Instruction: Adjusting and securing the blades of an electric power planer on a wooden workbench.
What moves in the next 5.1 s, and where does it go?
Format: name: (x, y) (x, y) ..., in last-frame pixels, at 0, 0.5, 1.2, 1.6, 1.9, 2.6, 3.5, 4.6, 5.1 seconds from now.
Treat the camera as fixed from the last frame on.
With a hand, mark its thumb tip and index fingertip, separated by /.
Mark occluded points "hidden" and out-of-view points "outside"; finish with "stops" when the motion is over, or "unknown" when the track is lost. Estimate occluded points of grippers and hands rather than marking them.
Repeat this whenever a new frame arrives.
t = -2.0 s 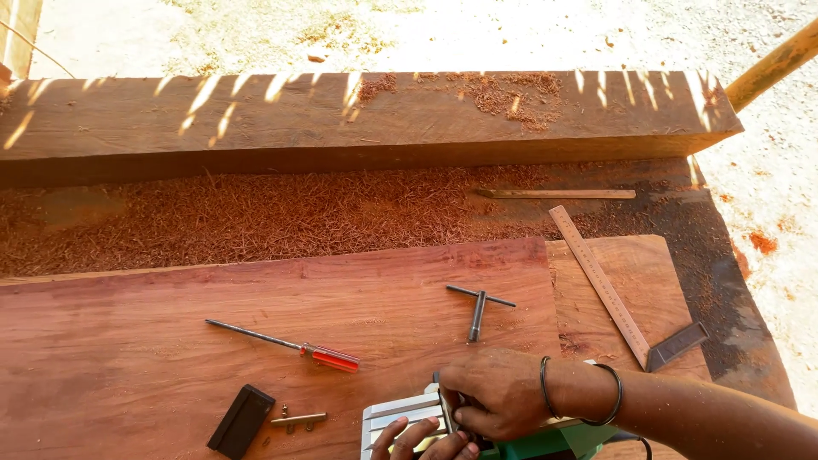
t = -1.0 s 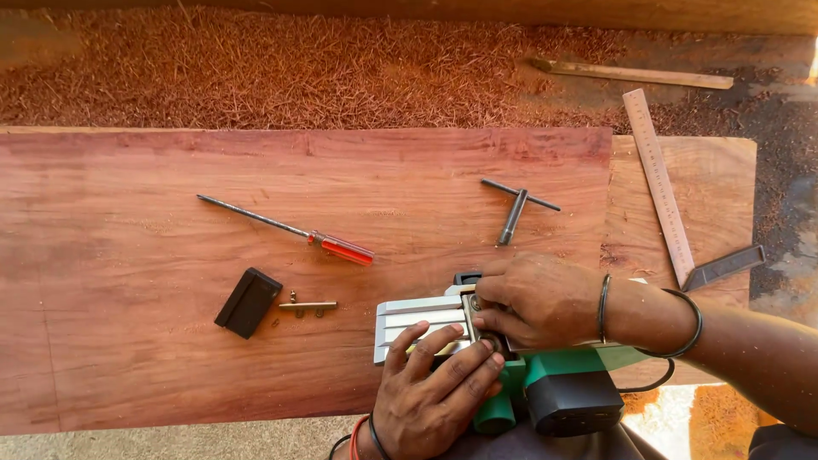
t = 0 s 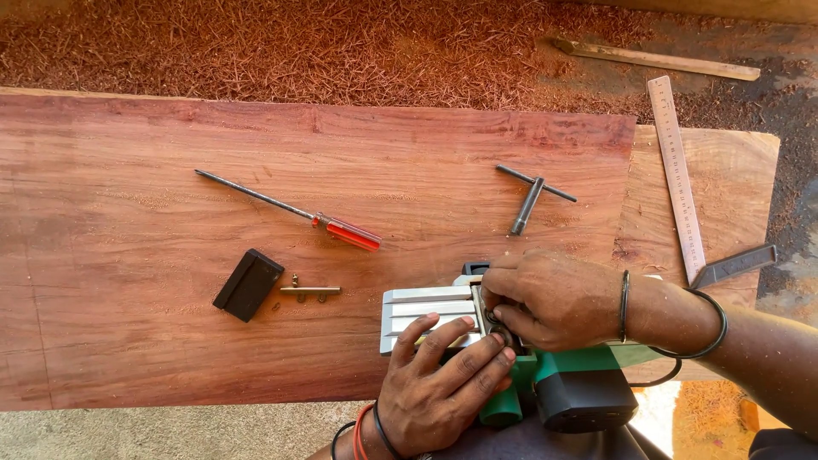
right hand: (500, 317)/(498, 304) (498, 319)/(500, 308) (498, 318)/(500, 308) (502, 319)/(501, 308) (499, 320)/(505, 309) (499, 319)/(500, 310) (501, 320)/(501, 309) (508, 348)/(505, 331) (546, 283)/(529, 255)

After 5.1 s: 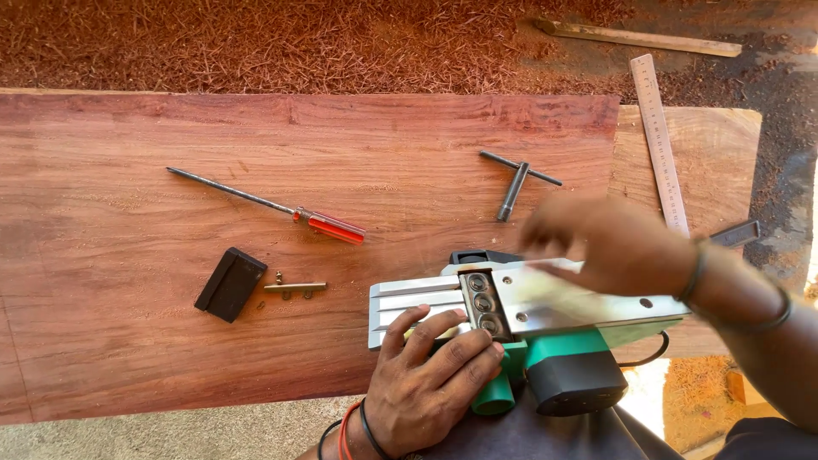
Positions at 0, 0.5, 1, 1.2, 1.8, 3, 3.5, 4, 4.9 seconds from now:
green electric power planer: (521, 327) (538, 333) (551, 335) (549, 333) (553, 333) (543, 339) stops
steel try square with dark handle: (667, 176) (674, 178) (761, 163) (722, 196) (635, 273) (578, 266) (571, 267) (568, 263) (565, 262)
left hand: (485, 372)/(497, 351) (488, 377)/(505, 364) (494, 367)/(514, 361) (503, 367)/(515, 358) (494, 363)/(515, 352) (497, 365)/(492, 333) stops
right hand: (537, 271)/(519, 243) (657, 213)/(697, 206) (721, 207)/(732, 200) (722, 215)/(718, 209) (589, 258)/(573, 220) (562, 258)/(555, 238) (559, 255)/(547, 233) stops

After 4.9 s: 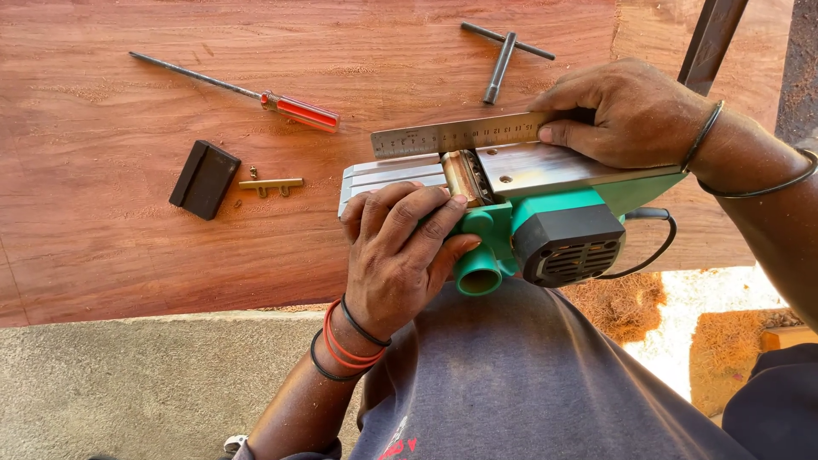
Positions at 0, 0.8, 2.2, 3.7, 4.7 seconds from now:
steel try square with dark handle: (544, 126) (544, 126) (570, 159) (565, 162) (733, 35)
right hand: (548, 137)/(534, 117) (549, 137)/(535, 115) (573, 176)/(558, 148) (574, 181)/(559, 149) (720, 23)/(720, 7)

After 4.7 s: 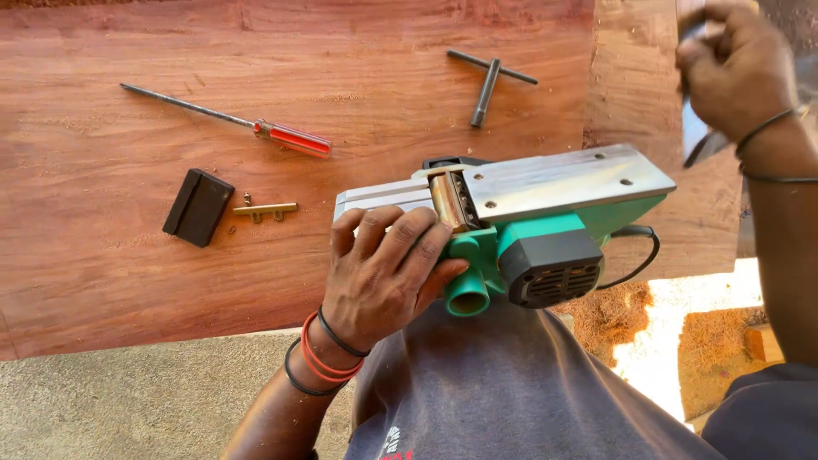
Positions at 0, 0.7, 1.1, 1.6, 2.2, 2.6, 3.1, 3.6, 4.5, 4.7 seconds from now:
steel try square with dark handle: (697, 57) (629, 46) stops
metal T-handle socket wrench: (488, 87) (488, 87) (485, 62) (496, 109) (469, 154) (473, 156) (471, 158) (470, 165) (485, 185) (485, 186)
left hand: (463, 263)/(444, 224) (469, 268)/(461, 205) (463, 271)/(467, 226) (463, 273)/(460, 228) stops
right hand: (686, 44)/(686, 28) (588, 49)/(592, 43) (474, 136)/(480, 131) (495, 87)/(513, 80) (463, 147)/(470, 140) (466, 149)/(470, 141) (463, 160)/(466, 154) (461, 168)/(466, 157) (473, 192)/(468, 178) (475, 201)/(470, 181)

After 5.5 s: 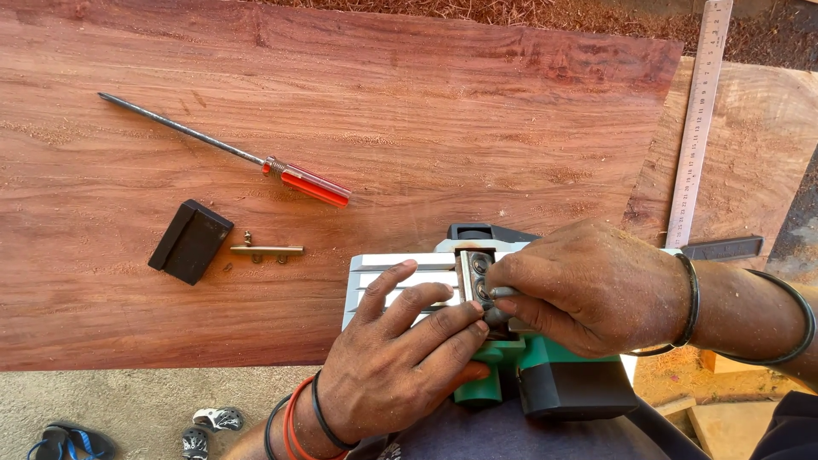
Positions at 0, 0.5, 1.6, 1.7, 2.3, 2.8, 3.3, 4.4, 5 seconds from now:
green electric power planer: (524, 323) (524, 324) (540, 317) (540, 318) (544, 320) (544, 336) (538, 343) (528, 344) (526, 345)
steel try square with dark handle: (694, 141) (694, 141) (694, 141) (694, 141) (738, 165) (736, 175) outside (626, 434) (614, 447)
metal T-handle socket wrench: (509, 299) (510, 302) (568, 128) stops
left hand: (478, 371)/(483, 328) (478, 367)/(482, 328) (483, 362)/(499, 327) (483, 362)/(504, 330) (483, 366)/(508, 330) (497, 376)/(459, 341) (483, 374)/(472, 346) (481, 374)/(473, 338) (477, 373)/(475, 338)
right hand: (508, 315)/(501, 291) (511, 317)/(498, 296) (616, 113)/(650, 92) (672, 122)/(716, 105) (684, 181)/(727, 175) (678, 192)/(704, 184) (809, 193)/(799, 176) (581, 245)/(557, 213) (580, 244)/(557, 217)

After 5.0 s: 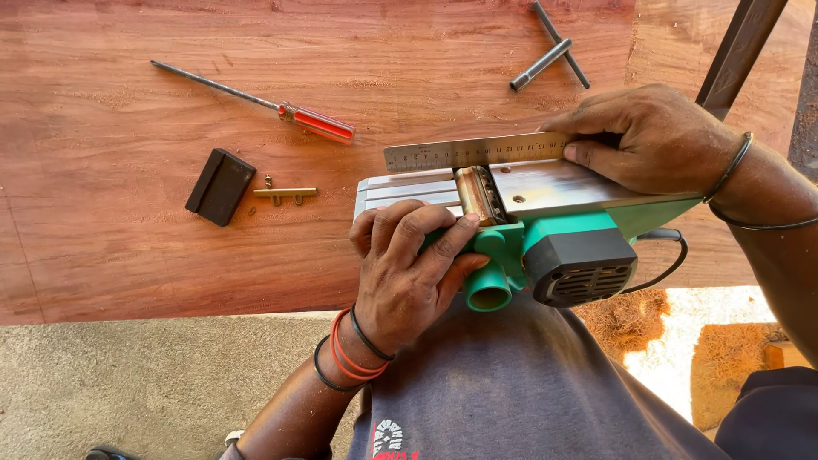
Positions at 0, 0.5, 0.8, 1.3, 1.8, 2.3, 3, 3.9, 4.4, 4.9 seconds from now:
steel try square with dark handle: (562, 144) (541, 157) (526, 162) (517, 161) (506, 165) (493, 173) (491, 179) (423, 209) (395, 225) (425, 222)

